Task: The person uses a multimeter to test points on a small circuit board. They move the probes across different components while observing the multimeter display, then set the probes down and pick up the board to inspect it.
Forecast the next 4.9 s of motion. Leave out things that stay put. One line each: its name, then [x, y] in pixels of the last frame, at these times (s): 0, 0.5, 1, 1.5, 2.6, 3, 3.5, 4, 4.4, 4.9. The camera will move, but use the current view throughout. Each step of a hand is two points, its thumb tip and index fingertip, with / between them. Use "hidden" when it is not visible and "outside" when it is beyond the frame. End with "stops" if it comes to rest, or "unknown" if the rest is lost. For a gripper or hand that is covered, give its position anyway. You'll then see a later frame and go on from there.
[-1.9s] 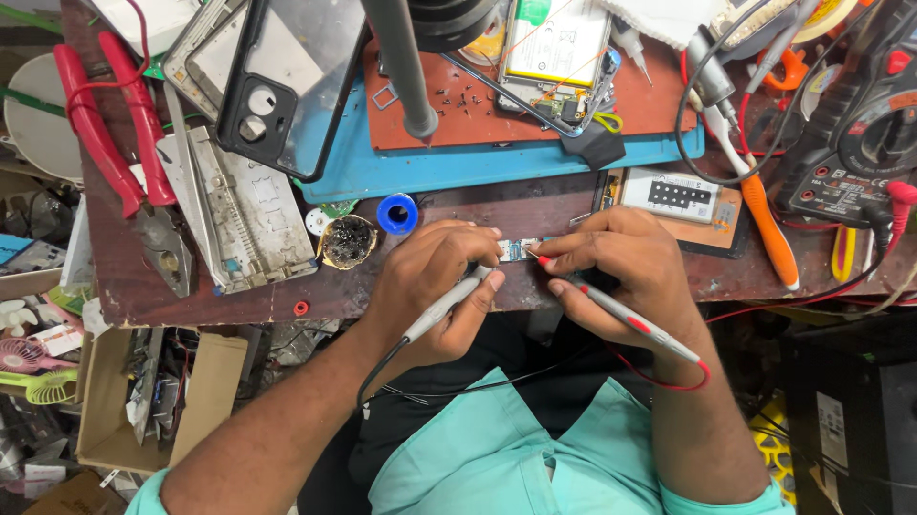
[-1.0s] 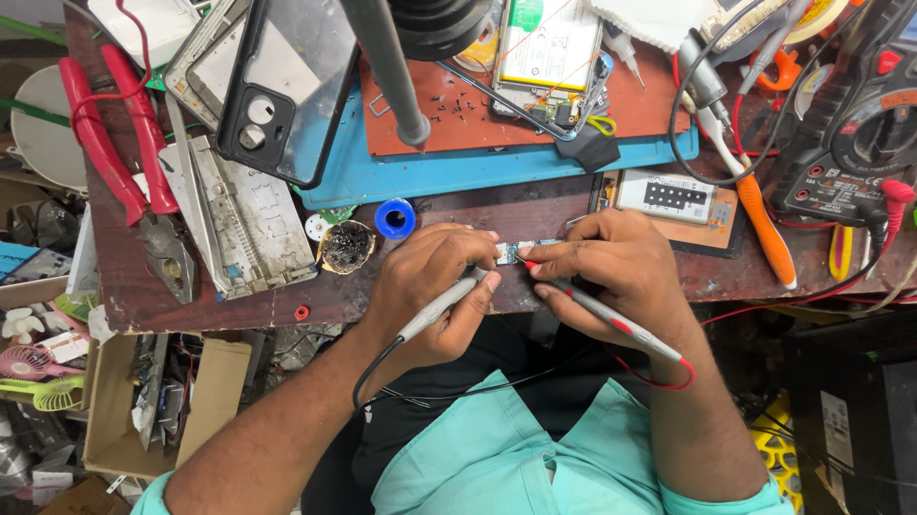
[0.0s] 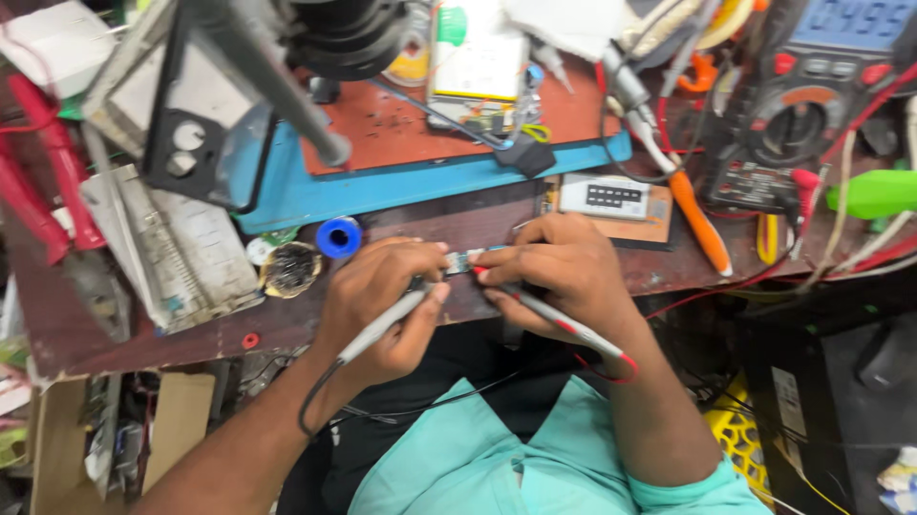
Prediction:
grey multimeter probe with red lead: [553, 315] [649, 291] [604, 303] [664, 325] [637, 310] stops
right hand: [492, 293]/[491, 277] [596, 255]/[601, 239] [522, 274]/[547, 269] [569, 262]/[595, 271] [550, 276]/[564, 271] stops

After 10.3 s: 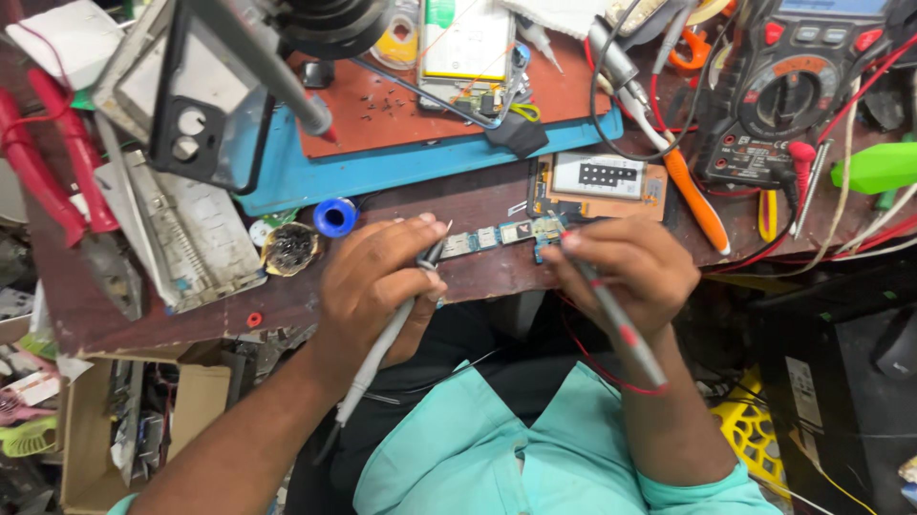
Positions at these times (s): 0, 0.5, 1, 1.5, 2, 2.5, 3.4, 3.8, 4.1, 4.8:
grey multimeter probe with red lead: [613, 312] [501, 397] [502, 411] [365, 338] [415, 304] [403, 285] [418, 259] [398, 262] [394, 260] [389, 261]
grey multimeter probe with black lead: [390, 333] [452, 400] [544, 398] [673, 286] [596, 286] [623, 279] [610, 234] [617, 246] [616, 252] [612, 262]
small blue circuit board: [496, 237] [496, 237] [496, 237] [496, 237] [496, 237] [492, 215] [491, 215] [494, 224] stops
left hand: [446, 284]/[429, 272] [489, 355]/[500, 302] [524, 423]/[514, 290] [417, 290]/[406, 255] [464, 286]/[443, 233] [455, 253]/[436, 220] [451, 234]/[442, 208] [447, 241]/[438, 226] [442, 241]/[437, 228] [440, 239]/[435, 228]
right hand: [548, 249]/[567, 241] [478, 345]/[505, 339] [551, 374]/[566, 357] [701, 256]/[625, 235] [526, 257]/[539, 232] [569, 234]/[566, 221] [540, 218]/[548, 192] [554, 221]/[561, 214] [554, 229]/[562, 224] [550, 234]/[557, 228]

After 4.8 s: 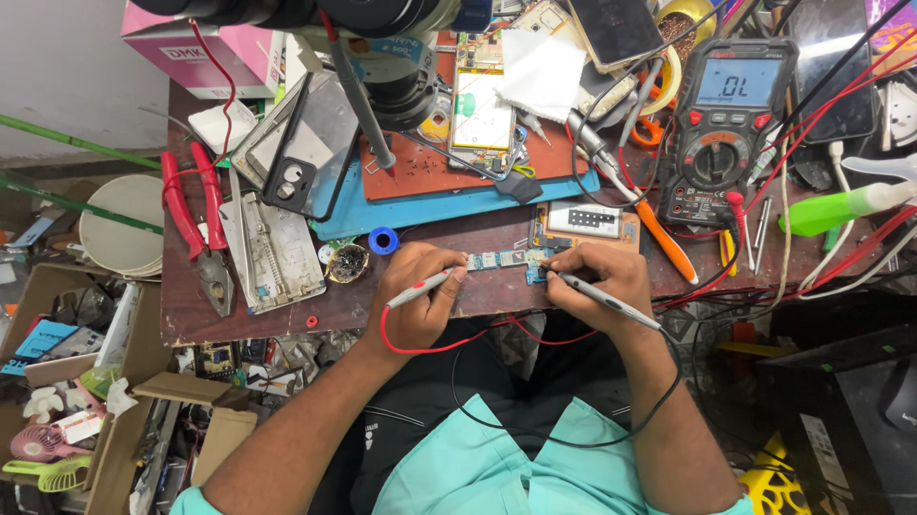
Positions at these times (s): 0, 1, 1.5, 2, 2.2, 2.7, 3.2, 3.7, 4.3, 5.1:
grey multimeter probe with black lead: [606, 299] [604, 303] [609, 299] [586, 321] [545, 335] [535, 336] [533, 334] [615, 308] [597, 314] [580, 314]
right hand: [553, 276]/[559, 271] [553, 279]/[559, 271] [555, 274]/[564, 272] [544, 281]/[554, 273] [533, 280]/[544, 274] [525, 283]/[538, 280] [523, 285]/[537, 278] [558, 269]/[561, 264] [547, 278]/[557, 274] [537, 280]/[550, 271]

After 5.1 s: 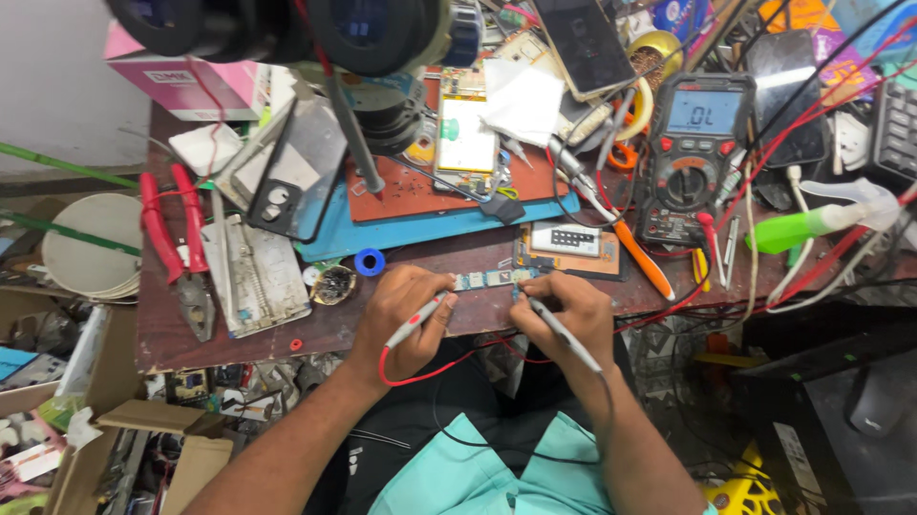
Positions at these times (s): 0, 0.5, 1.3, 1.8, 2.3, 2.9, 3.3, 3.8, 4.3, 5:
grey multimeter probe with black lead: [563, 332] [547, 317] [621, 278] [585, 235] [585, 234] [550, 232] [550, 235] [626, 249] [607, 256] [603, 260]
right hand: [520, 299]/[533, 289] [513, 299]/[530, 292] [568, 263]/[556, 251] [539, 255]/[555, 243] [536, 254]/[552, 249] [512, 262]/[532, 246] [515, 265]/[535, 253] [579, 243]/[573, 251] [560, 254]/[559, 265] [550, 264]/[552, 267]

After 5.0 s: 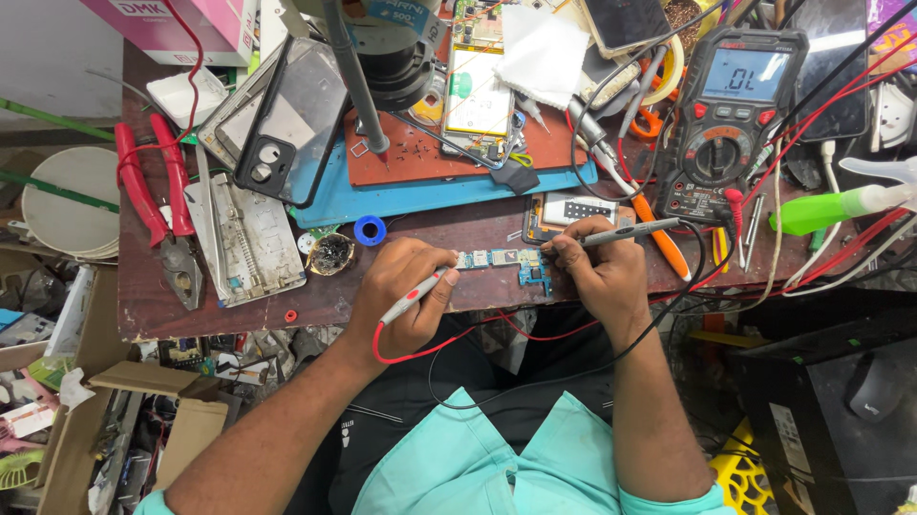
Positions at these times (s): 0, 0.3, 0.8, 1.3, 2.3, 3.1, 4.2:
grey multimeter probe with black lead: [616, 235] [617, 235] [615, 235] [695, 239] [625, 248] [615, 259] [612, 259]
right hand: [560, 238]/[561, 241] [558, 237]/[561, 242] [556, 239]/[560, 242] [674, 221]/[652, 216] [563, 247]/[576, 245] [549, 274]/[568, 272] [546, 273]/[567, 271]

